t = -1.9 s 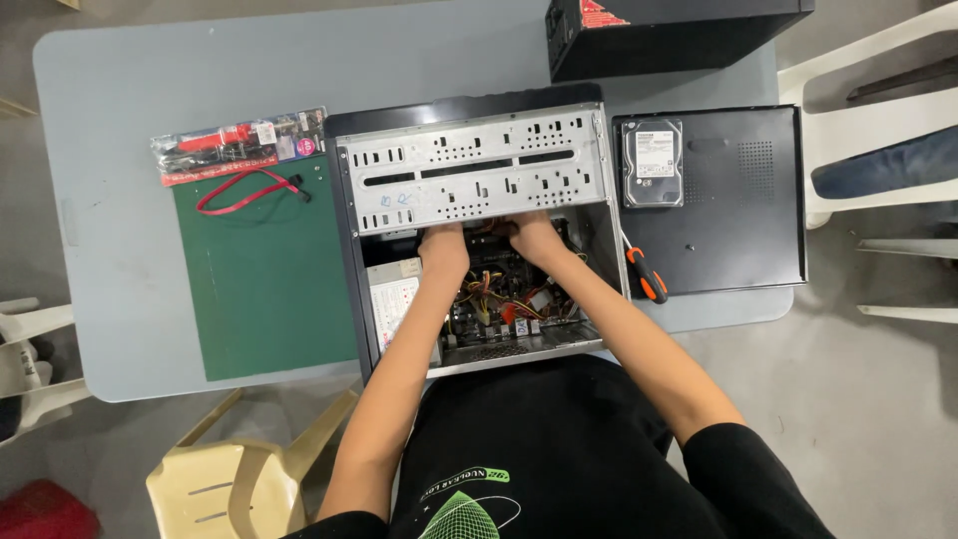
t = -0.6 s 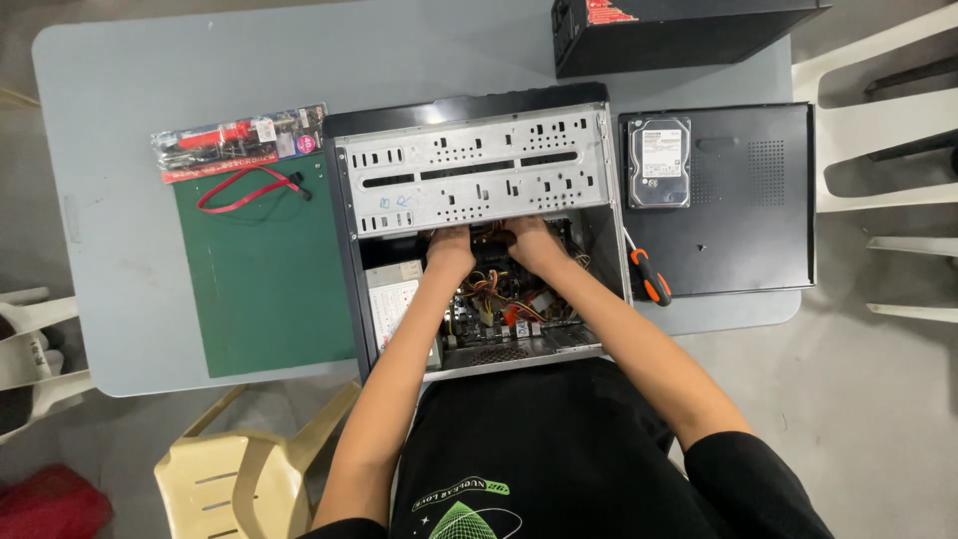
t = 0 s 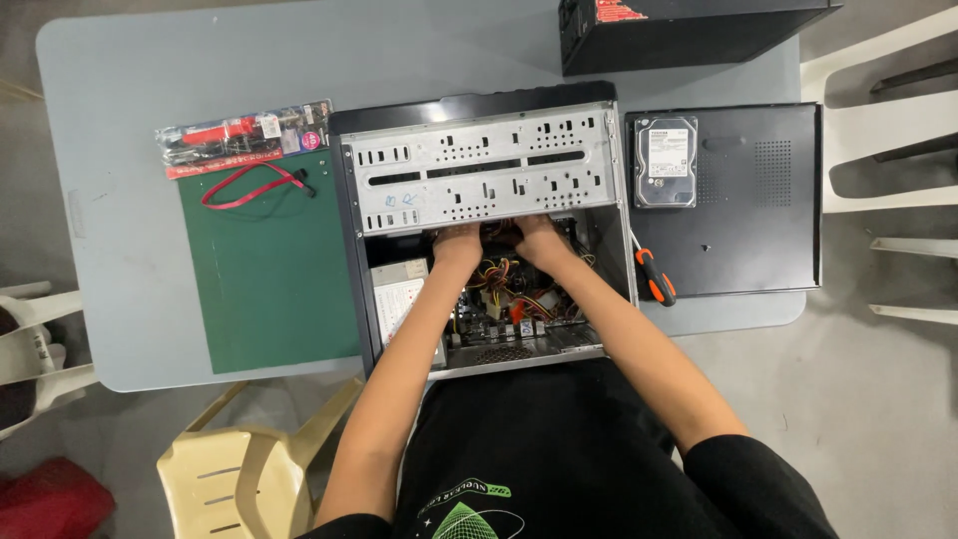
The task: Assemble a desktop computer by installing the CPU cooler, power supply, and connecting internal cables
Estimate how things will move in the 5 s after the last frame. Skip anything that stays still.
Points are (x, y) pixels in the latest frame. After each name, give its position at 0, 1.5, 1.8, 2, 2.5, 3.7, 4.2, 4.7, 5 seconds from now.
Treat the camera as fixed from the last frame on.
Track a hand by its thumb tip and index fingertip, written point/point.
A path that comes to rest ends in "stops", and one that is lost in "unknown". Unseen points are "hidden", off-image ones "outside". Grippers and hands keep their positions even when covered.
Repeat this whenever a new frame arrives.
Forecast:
small silver screw: (707, 247) (707, 247) (707, 247) (707, 247) (707, 247) (707, 247) (710, 247) (732, 233) (557, 320)
left hand: (472, 245)/(472, 234) (476, 240)/(476, 226) (476, 243)/(477, 228) (474, 242)/(475, 227) (480, 243)/(482, 227) (468, 300)/(487, 280) (499, 316)/(516, 300) (511, 320)/(521, 303) (542, 313)/(551, 301)
right hand: (514, 243)/(508, 219) (495, 239)/(498, 222) (498, 243)/(508, 229) (498, 240)/(512, 229) (501, 254)/(512, 235) (705, 248)/(732, 242) (701, 244)/(723, 245) (718, 227)/(727, 231) (566, 315)/(566, 321)

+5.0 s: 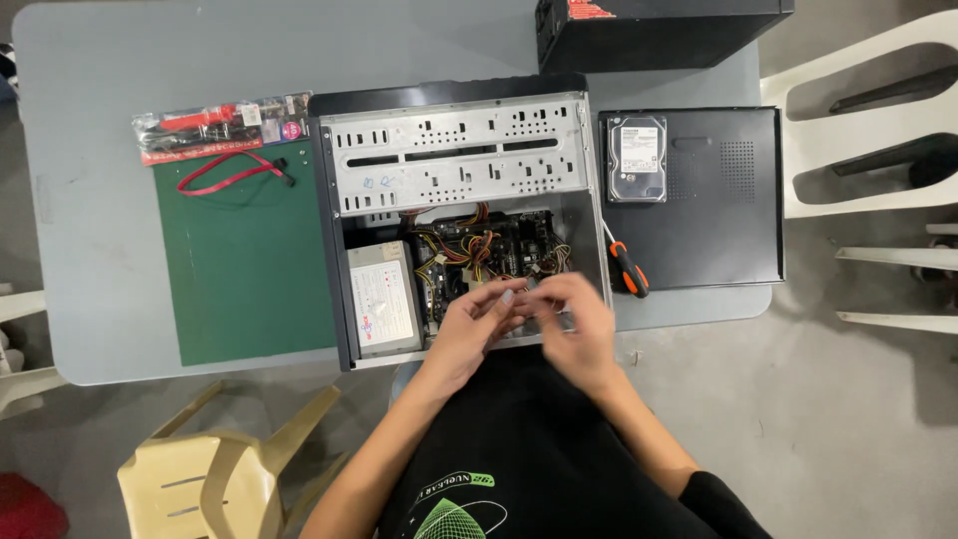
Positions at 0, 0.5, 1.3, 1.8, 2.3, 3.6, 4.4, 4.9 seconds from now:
orange and black screwdriver: (623, 260) (623, 260) (617, 253) (663, 269) (545, 328) (534, 332) (527, 338) (532, 329)
small silver screw: (525, 287) (485, 285) (479, 273) (441, 246) (433, 247) (436, 254) (441, 264) (462, 262)
left hand: (515, 292)/(524, 283) (486, 289)/(498, 291) (481, 270)/(496, 270) (446, 249)/(454, 246) (440, 242)/(445, 251) (445, 251)/(451, 254) (455, 270)/(460, 262) (403, 246)/(400, 229)
right hand: (537, 291)/(536, 295) (496, 299)/(489, 294) (610, 266)/(632, 244) (653, 281)/(664, 278) (554, 353)/(556, 323) (534, 356)/(535, 318) (521, 355)/(528, 331) (522, 349)/(533, 323)

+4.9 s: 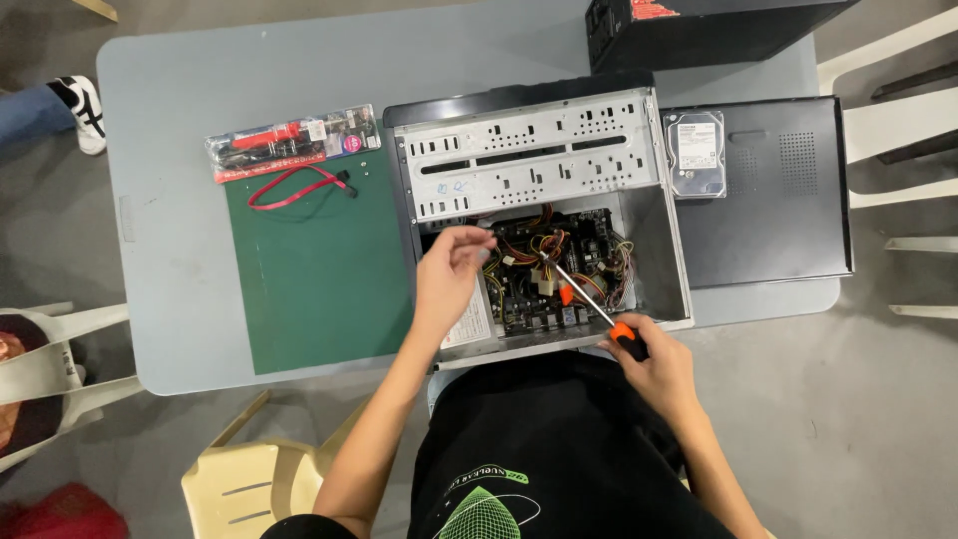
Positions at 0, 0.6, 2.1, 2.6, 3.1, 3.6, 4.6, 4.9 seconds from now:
orange and black screwdriver: (617, 328) (619, 326) (503, 476) (490, 478) (481, 467) (478, 466) (475, 462) (478, 458)
small silver screw: (552, 262) (583, 255) (468, 371) (452, 373) (450, 365) stops
gray power supply unit: (467, 311) (457, 320) (473, 282) (469, 273) stops
left hand: (488, 250)/(484, 234) (491, 256)/(465, 244) (498, 241)/(475, 223) (488, 230)/(479, 235) (488, 230)/(470, 225) stops
right hand: (605, 348)/(616, 322) (596, 344)/(619, 323) (491, 495)/(500, 479) (479, 496)/(492, 463) (471, 485)/(484, 460) (467, 483)/(479, 460) (465, 476)/(476, 455) (456, 478)/(486, 473)

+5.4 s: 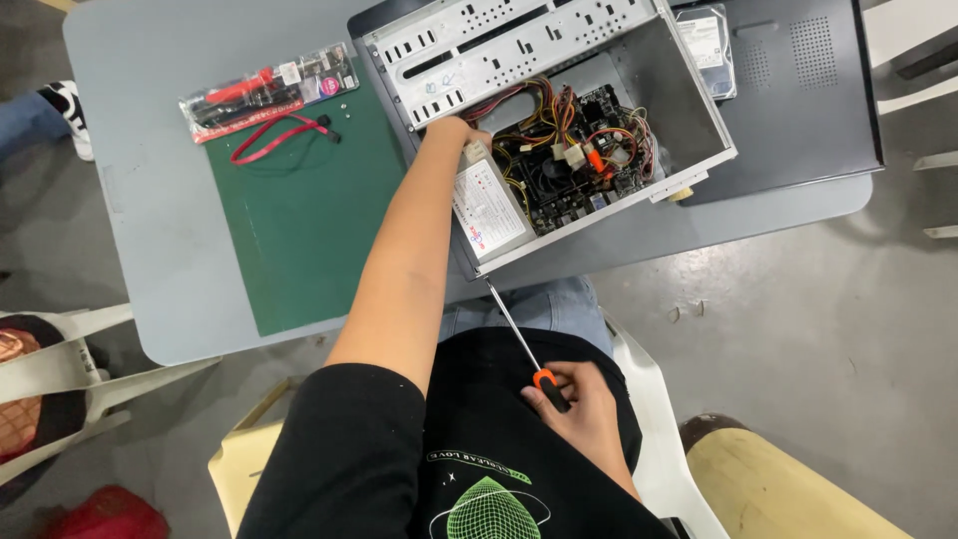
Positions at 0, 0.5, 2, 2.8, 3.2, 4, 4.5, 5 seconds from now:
right hand: (536, 386)/(544, 376) (552, 368)/(531, 386) (524, 391)/(550, 373) (547, 370)/(547, 376) (523, 394)/(552, 370) (534, 390)/(559, 373) (557, 366)/(544, 371) (540, 375)/(552, 369)

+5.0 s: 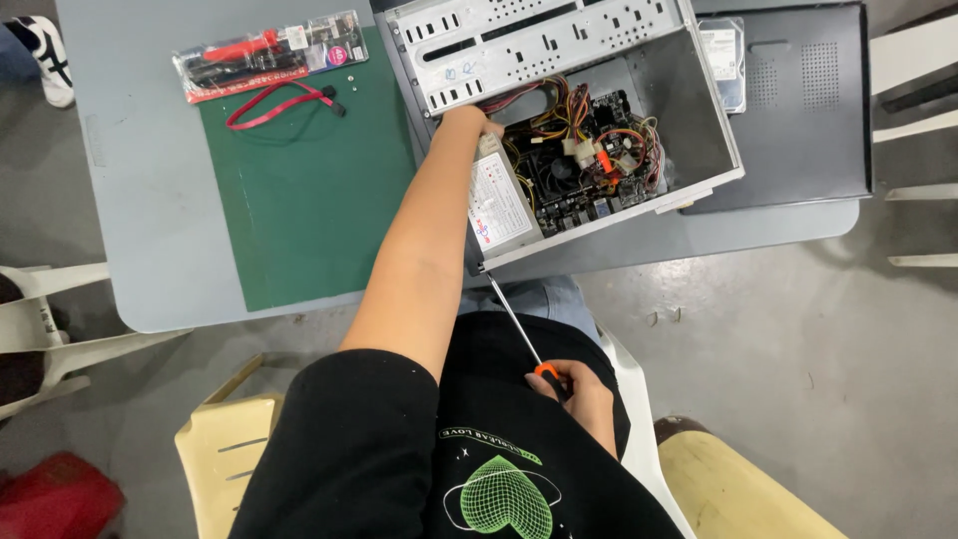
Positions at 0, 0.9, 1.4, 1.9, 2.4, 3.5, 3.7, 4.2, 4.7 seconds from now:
orange and black screwdriver: (540, 364) (536, 362) (557, 367) (608, 348) (601, 318) (748, 124) (732, 123) (730, 136) (721, 138)
gray power supply unit: (498, 196) (498, 192) (499, 193) (496, 194) (488, 198) (483, 206) (482, 199) (479, 208) (482, 213)
right hand: (532, 375)/(543, 370) (532, 363)/(519, 351) (564, 370)/(519, 340) (607, 339)/(576, 338) (597, 305)/(571, 304) (696, 123)/(717, 121) (701, 131)/(714, 138) (701, 146)/(718, 158) (699, 132)/(715, 145)

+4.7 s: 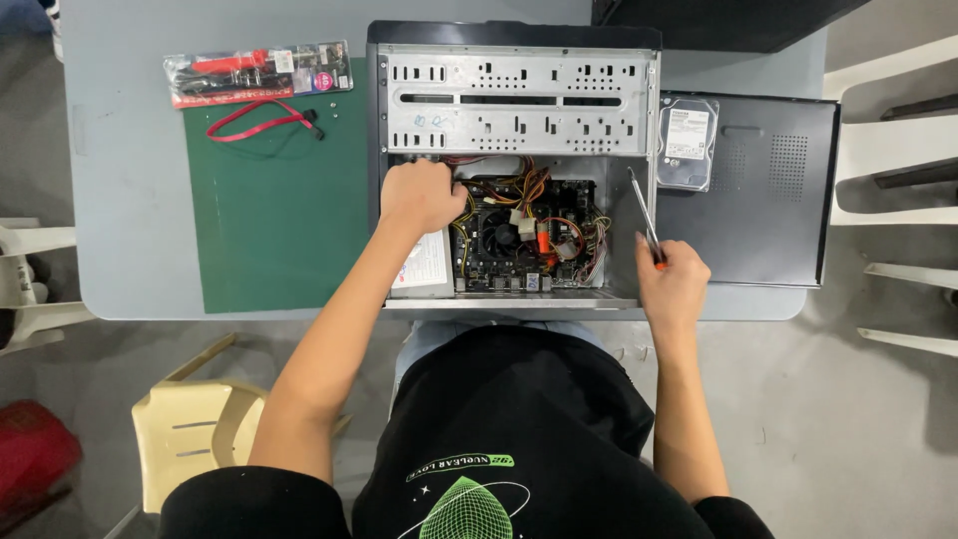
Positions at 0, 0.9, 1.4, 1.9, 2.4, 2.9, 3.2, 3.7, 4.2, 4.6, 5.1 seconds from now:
orange and black screwdriver: (657, 255) (656, 251) (657, 249) (692, 263) (691, 274) (688, 274) (680, 268) (667, 256) (660, 263) (655, 263) (669, 265)
gray power supply unit: (422, 255) (418, 249) (418, 243) (425, 242) (423, 233) stops
bundle of multicolored power cables: (528, 192) (528, 192) (528, 192) (528, 192) (528, 192) (528, 192) (528, 192) (528, 192) (534, 192) (506, 192) (474, 189)
left hand: (458, 190)/(438, 204) (441, 178)/(441, 174) (446, 242)/(433, 185) (443, 246)/(435, 183) (465, 264)/(353, 223) (455, 275)/(366, 241) (458, 273)/(362, 236) (454, 271)/(394, 208) (501, 237)/(544, 199) (473, 225)/(510, 206) (473, 232)/(482, 201)
right hand: (640, 243)/(651, 259) (641, 236)/(651, 260) (640, 233)/(648, 255) (670, 239)/(670, 250) (679, 255)/(674, 268) (672, 259)/(668, 271) (667, 266)/(669, 257) (651, 254)/(670, 247) (650, 265)/(660, 250) (647, 257)/(661, 245) (716, 221)/(715, 212)

